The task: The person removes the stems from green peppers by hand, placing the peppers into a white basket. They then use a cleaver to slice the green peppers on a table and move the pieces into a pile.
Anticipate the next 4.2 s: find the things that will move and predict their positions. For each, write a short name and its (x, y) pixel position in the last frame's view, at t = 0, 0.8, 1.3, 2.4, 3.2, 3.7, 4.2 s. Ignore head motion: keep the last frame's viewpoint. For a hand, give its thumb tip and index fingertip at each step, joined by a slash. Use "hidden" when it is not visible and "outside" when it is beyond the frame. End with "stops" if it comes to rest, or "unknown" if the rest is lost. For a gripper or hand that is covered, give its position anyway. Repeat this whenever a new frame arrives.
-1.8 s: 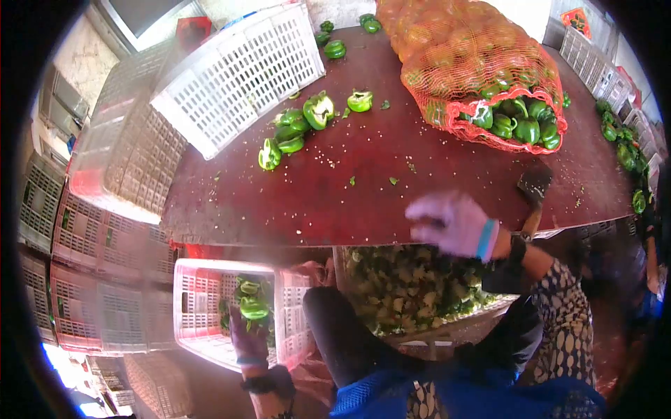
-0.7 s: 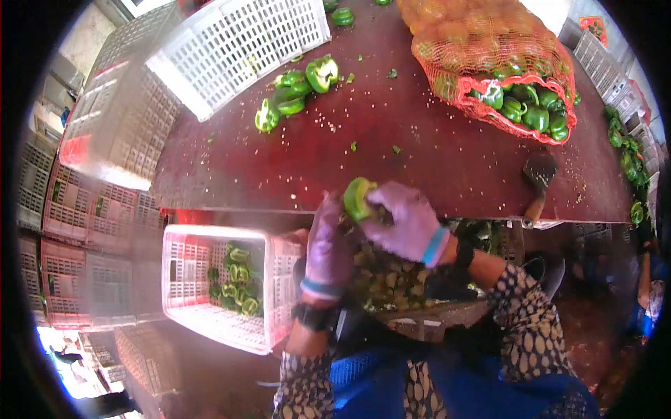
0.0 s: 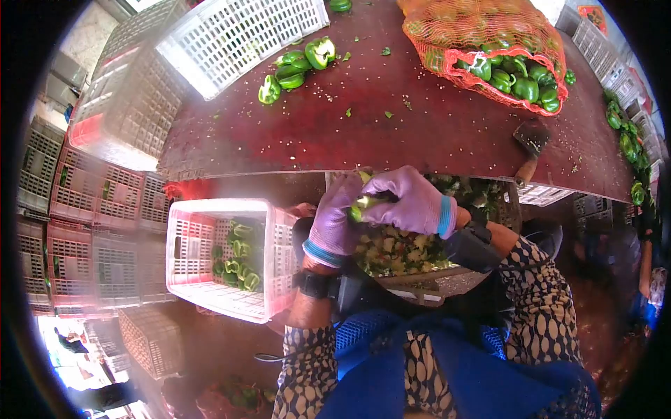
large green pepper half: (320, 52) (320, 52) (312, 55) (358, 174) (353, 172) (335, 168) (228, 243)
left hand: (352, 179)/(370, 174) (250, 243)/(256, 242) (253, 237)/(259, 237) (315, 147)/(357, 133) (314, 156)/(332, 143) (260, 189)/(309, 144) (200, 254)/(218, 228)
right hand: (367, 216)/(364, 206) (318, 41)/(333, 49) (305, 62)/(310, 54) (369, 210)/(361, 182) (365, 218)/(373, 199) (352, 217)/(355, 169) (316, 198)/(315, 180)

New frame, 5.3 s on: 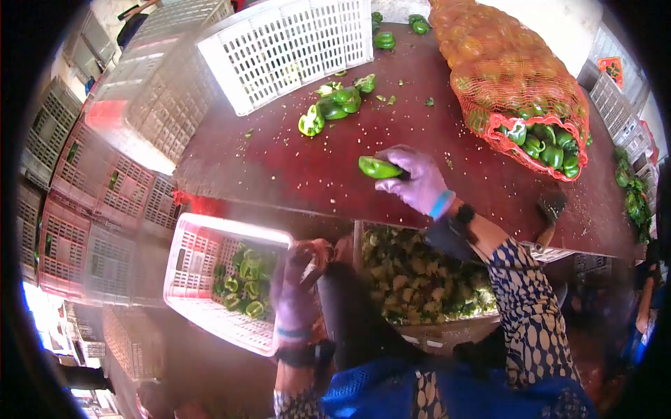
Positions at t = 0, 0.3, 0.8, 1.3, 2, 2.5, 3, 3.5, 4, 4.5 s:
narrow green pepper half: (379, 168) (382, 241) (400, 237) hidden hidden hidden (255, 261) hidden hidden hidden
green pepper half with pale core: (311, 122) (311, 122) (311, 122) (311, 122) (311, 122) (311, 122) (311, 122) (336, 126) (362, 132) (359, 256)
left hand: (295, 268)/(299, 248) (341, 212)/(398, 197) (396, 266)/(396, 214) (397, 260)/(398, 228) (388, 276)/(405, 236) (384, 279)/(403, 249) (261, 276)/(251, 262) (293, 294)/(287, 301) (289, 289)/(282, 294) (359, 243)/(354, 215)
right hand: (380, 185)/(377, 161) (401, 260)/(385, 231) (404, 278)/(400, 247) (404, 280)/(402, 266) (399, 292)/(406, 279) (395, 297)/(402, 284) (403, 285)/(407, 270) (318, 126)/(314, 125) (362, 135)/(357, 121) (362, 276)/(344, 249)

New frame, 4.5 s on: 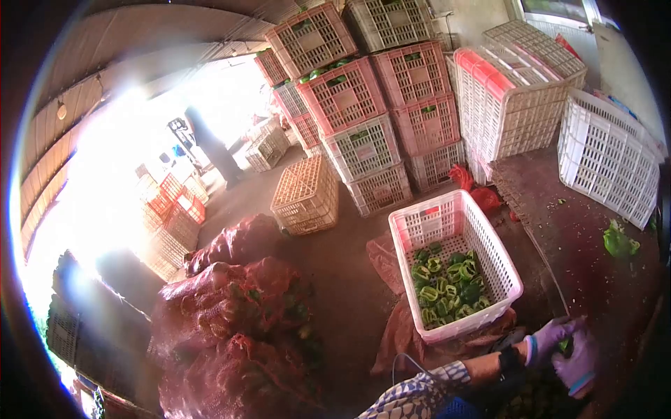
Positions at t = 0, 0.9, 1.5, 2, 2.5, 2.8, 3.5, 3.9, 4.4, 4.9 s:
green pepper half with pale core: (565, 345) hidden hidden hidden hidden hidden hidden (560, 379) hidden hidden
left hand: (572, 338)/(585, 321) (577, 360)/(581, 366) (576, 364)/(579, 364) (572, 388)/(571, 391) (554, 415)/(564, 410) (553, 417)/(568, 405) (547, 413)/(564, 392) (553, 379)/(566, 370) (482, 321)/(478, 296) (484, 319)/(470, 316)
right hand: (557, 356)/(570, 332) (543, 395)/(566, 368) (547, 394)/(566, 377) (548, 399)/(556, 394) (543, 406)/(550, 395) (540, 411)/(551, 399) outside/(543, 405) outside/(558, 404) (624, 278)/(632, 263) (622, 271)/(621, 253)

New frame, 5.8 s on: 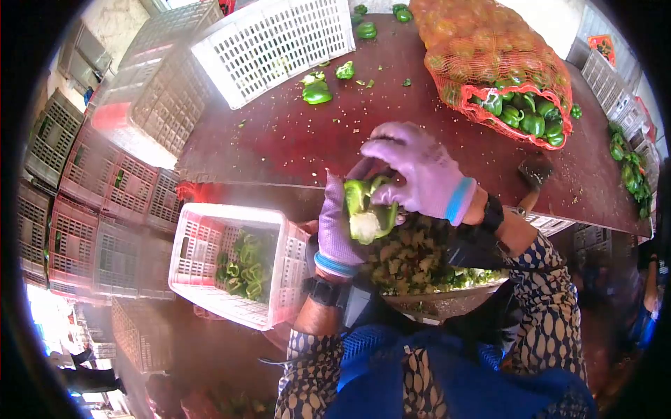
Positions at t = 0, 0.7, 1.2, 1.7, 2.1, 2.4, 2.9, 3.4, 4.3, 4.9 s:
green pepper half with white core: (369, 209) (386, 230) (392, 238) (248, 243) hidden hidden hidden hidden hidden hidden
pale green pepper piece: (313, 79) (313, 79) (313, 79) (313, 79) (313, 79) (306, 83) (344, 124) (333, 172) (378, 223) (382, 215)
broad green pepper half: (317, 93) (317, 93) (317, 93) (317, 93) (317, 93) (310, 95) (343, 107) (391, 128) stops
left hand: (324, 174)/(374, 160) (357, 195)/(391, 189) (368, 192)/(388, 196) (232, 247)/(237, 250) (287, 251)/(280, 259) (288, 254)/(282, 259) (289, 253)/(282, 258) (276, 182)/(324, 178) (357, 190)/(390, 189) (364, 191)/(379, 191)
right hand: (381, 186)/(371, 150) (388, 272)/(389, 228) (380, 266)/(402, 245) (429, 202)/(438, 183) (321, 96)/(327, 82) (293, 94)/(304, 75) (348, 126)/(341, 114) (342, 185)/(323, 160) (389, 242)/(379, 212) (386, 253)/(391, 238)

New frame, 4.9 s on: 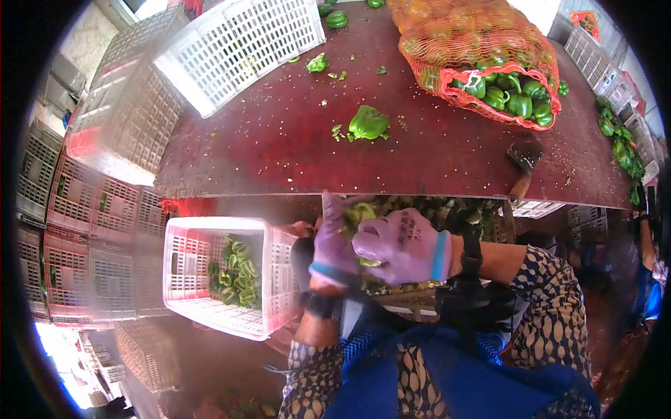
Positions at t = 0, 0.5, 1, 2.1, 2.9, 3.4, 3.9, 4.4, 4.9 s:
pale green pepper piece: (362, 222) (236, 253) hidden hidden hidden hidden hidden hidden hidden
broad green pepper half: (368, 123) (360, 128) (345, 216) (324, 225) hidden hidden hidden hidden hidden
small green pepper piece: (317, 63) (317, 63) (317, 63) (317, 63) (315, 64) (334, 70) (350, 172) (367, 239) (361, 273)
left hand: (340, 199)/(358, 195) (235, 273)/(231, 263) (316, 212)/(342, 192) (311, 227)/(314, 207) (278, 255)/(265, 260) (281, 256)/(261, 256) (253, 234)/(251, 228) (325, 236)/(335, 224) (348, 256)/(359, 235)
right hand: (369, 265)/(372, 250) (378, 133)/(349, 125) (340, 228)/(329, 195) (335, 218)/(322, 196) (319, 61)/(312, 53) (330, 73)/(332, 68) (340, 185)/(346, 170) (342, 269)/(335, 252) (371, 271)/(373, 273)

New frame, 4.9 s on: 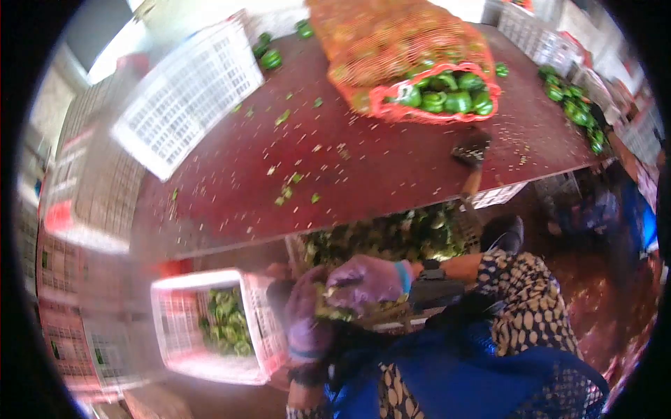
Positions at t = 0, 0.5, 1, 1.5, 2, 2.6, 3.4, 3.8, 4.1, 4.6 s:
cleaver with wooden handle: (472, 156) (468, 152) (474, 150) (489, 165) (473, 163) (429, 160) (393, 162) (381, 150) (367, 142) (437, 167)
green bell pepper with stem: hidden (411, 103) (411, 103) (422, 100) (443, 153) (402, 161) (375, 154) (371, 154) (371, 152) hidden
orange mesh sack of peppers: (407, 54) (407, 54) (401, 60) (395, 63) stops
left hand: (308, 291)/(316, 269) (289, 221)/(291, 201) (413, 100)/(410, 87) (427, 113)/(430, 82) (440, 134)/(439, 127) (415, 154)/(391, 135) (388, 151)/(372, 145) (381, 148)/(367, 144) (384, 155)/(368, 147) (403, 136)/(391, 108)
right hand: (332, 300)/(336, 300) (458, 175)/(474, 154) (506, 173)/(499, 152) (511, 173)/(503, 169) (492, 172)/(487, 168) (462, 173)/(450, 164) (434, 197)/(435, 181) (420, 174)/(416, 163) (401, 172)/(396, 168) (471, 179)/(462, 171)

